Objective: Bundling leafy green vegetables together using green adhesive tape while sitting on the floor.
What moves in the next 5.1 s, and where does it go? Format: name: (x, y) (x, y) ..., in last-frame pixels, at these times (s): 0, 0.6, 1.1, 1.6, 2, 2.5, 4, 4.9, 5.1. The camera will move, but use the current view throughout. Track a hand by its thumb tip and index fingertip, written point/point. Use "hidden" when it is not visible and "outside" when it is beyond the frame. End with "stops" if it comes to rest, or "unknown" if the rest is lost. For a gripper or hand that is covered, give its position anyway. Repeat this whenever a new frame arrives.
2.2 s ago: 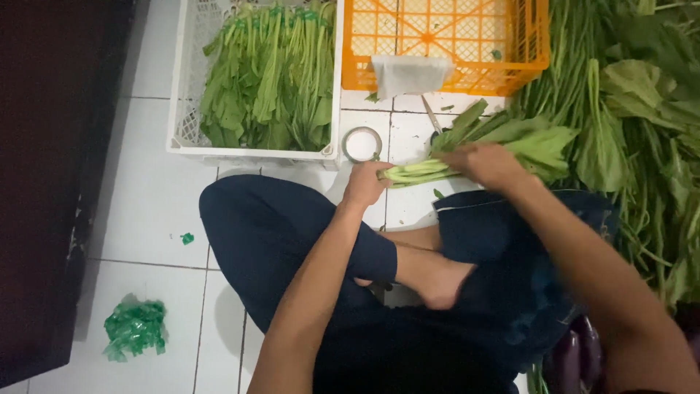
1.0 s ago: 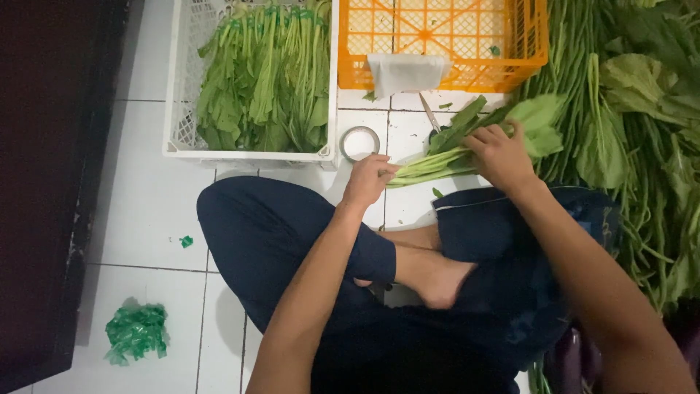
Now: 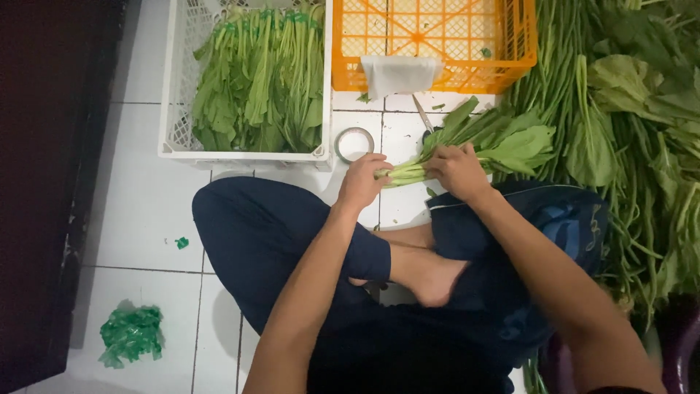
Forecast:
roll of green tape: (353, 146) (353, 146) (353, 146) (353, 146) (358, 139) (402, 146) (394, 143) stops
left hand: (388, 179)/(393, 170) (385, 179)/(389, 168) (386, 176)/(390, 171) (376, 160)/(384, 154) (364, 159)/(366, 154) (402, 168)/(400, 158) (399, 164)/(402, 153) stops
right hand: (428, 174)/(431, 171) (422, 179)/(425, 172) (422, 179)/(427, 175) (425, 179)/(428, 171) (430, 166)/(429, 154) (415, 160)/(422, 147) (406, 161)/(417, 139) (406, 160)/(418, 138) (406, 158)/(416, 133)

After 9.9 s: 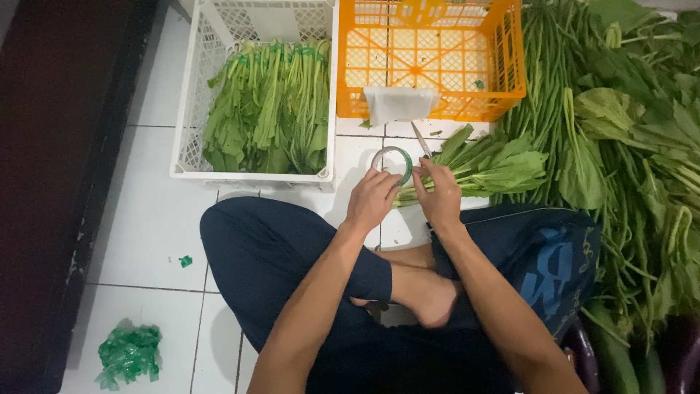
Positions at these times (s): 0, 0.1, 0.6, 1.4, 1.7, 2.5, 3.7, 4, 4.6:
roll of green tape: (392, 166) (391, 166) (390, 167) (403, 181) (414, 189) (400, 208) (395, 212) (395, 204) (393, 194)
scissors with blue and black handles: (424, 147) (424, 147) (424, 147) (424, 147) (424, 147) (424, 147) (424, 147) (425, 144) (410, 158)
left hand: (398, 186)/(401, 178) (398, 186)/(401, 178) (396, 185)/(398, 178) (409, 197)/(407, 187) (414, 213)/(415, 189) (413, 211)/(419, 197) (407, 204)/(412, 195) (405, 205)/(407, 185) (403, 198)/(402, 173)
right hand: (416, 174)/(420, 157) (417, 174)/(419, 158) (417, 179)/(415, 169) (424, 178)/(422, 173) (432, 171)/(431, 171) (434, 162)/(435, 161) (427, 132)/(422, 128) (428, 151)/(433, 144) (427, 163)/(429, 153)

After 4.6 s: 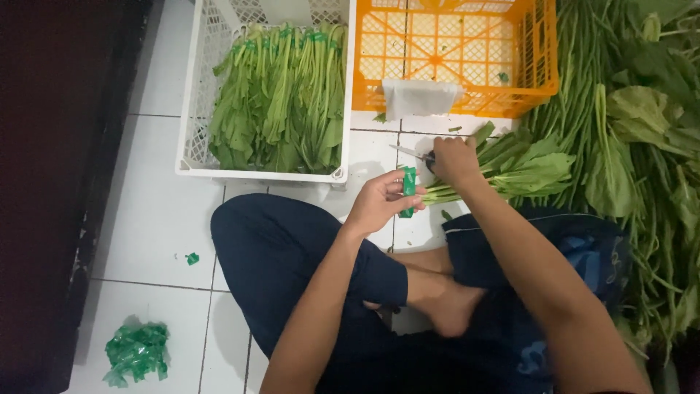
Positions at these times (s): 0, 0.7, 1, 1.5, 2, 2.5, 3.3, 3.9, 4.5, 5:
scissors with blue and black handles: (424, 158) (458, 126) (475, 126) (474, 199) (457, 198) (461, 193) (412, 140) stops
strip of green tape: hidden hidden hidden hidden hidden (409, 177) (420, 179) (423, 189) (428, 193) (432, 191)
left hand: (418, 201)/(418, 175) (419, 202)/(421, 177) (418, 201)/(418, 176) (417, 203)/(417, 177) (421, 209)/(422, 183) (418, 206)/(420, 176) (422, 213)/(421, 185) (420, 218)/(429, 192) (422, 224)/(430, 200) (422, 224)/(425, 202)
right hand: (440, 162)/(442, 152) (459, 146)/(457, 119) (472, 148)/(472, 125) (492, 210)/(495, 187) (476, 210)/(476, 187) (478, 206)/(475, 184) (421, 162)/(416, 159) (421, 183)/(417, 176) (434, 183)/(432, 180) (442, 180)/(443, 179)

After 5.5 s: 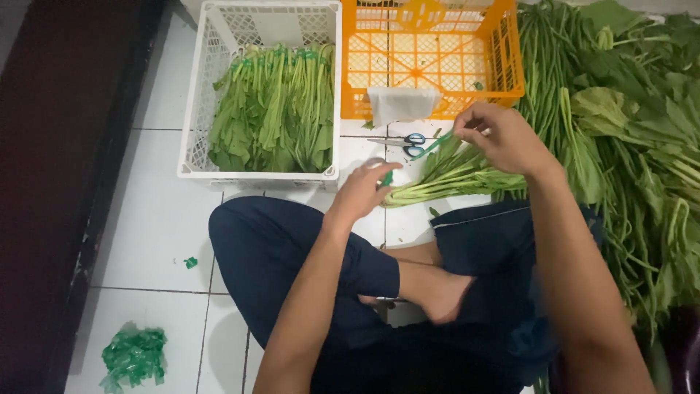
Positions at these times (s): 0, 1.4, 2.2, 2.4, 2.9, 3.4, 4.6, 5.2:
roll of green tape: (376, 175) (361, 164) stops
strip of green tape: (435, 144) (415, 184) (404, 190) (403, 190) (405, 187) (400, 186) stops
left hand: (390, 187)/(404, 162) (390, 187)/(394, 182) (389, 200)/(393, 180) (391, 202)/(391, 179) (391, 197)/(392, 179) (385, 195)/(388, 182) (382, 206)/(383, 180) (385, 205)/(382, 184)
right hand: (456, 135)/(456, 132) (417, 193)/(419, 178) (415, 196)/(416, 180) (414, 195)/(416, 180) (413, 192)/(413, 177) (413, 185)/(412, 172) (408, 181)/(405, 174) (403, 187)/(401, 179)

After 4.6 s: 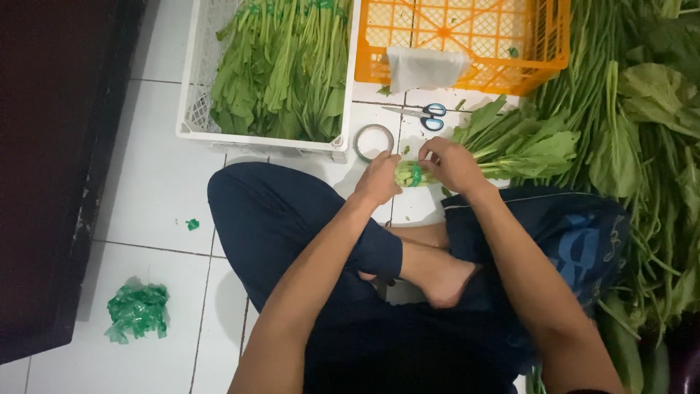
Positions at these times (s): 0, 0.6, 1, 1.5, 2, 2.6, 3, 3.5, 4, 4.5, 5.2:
right hand: (425, 166)/(423, 158) (420, 171)/(418, 164) (416, 169)/(416, 163) (415, 169)/(410, 166) (420, 168)/(414, 166) (427, 171)/(412, 168) (428, 172)/(410, 165) (428, 175)/(412, 176) (432, 172)/(418, 168) (429, 174)/(411, 167) (429, 175)/(409, 164)

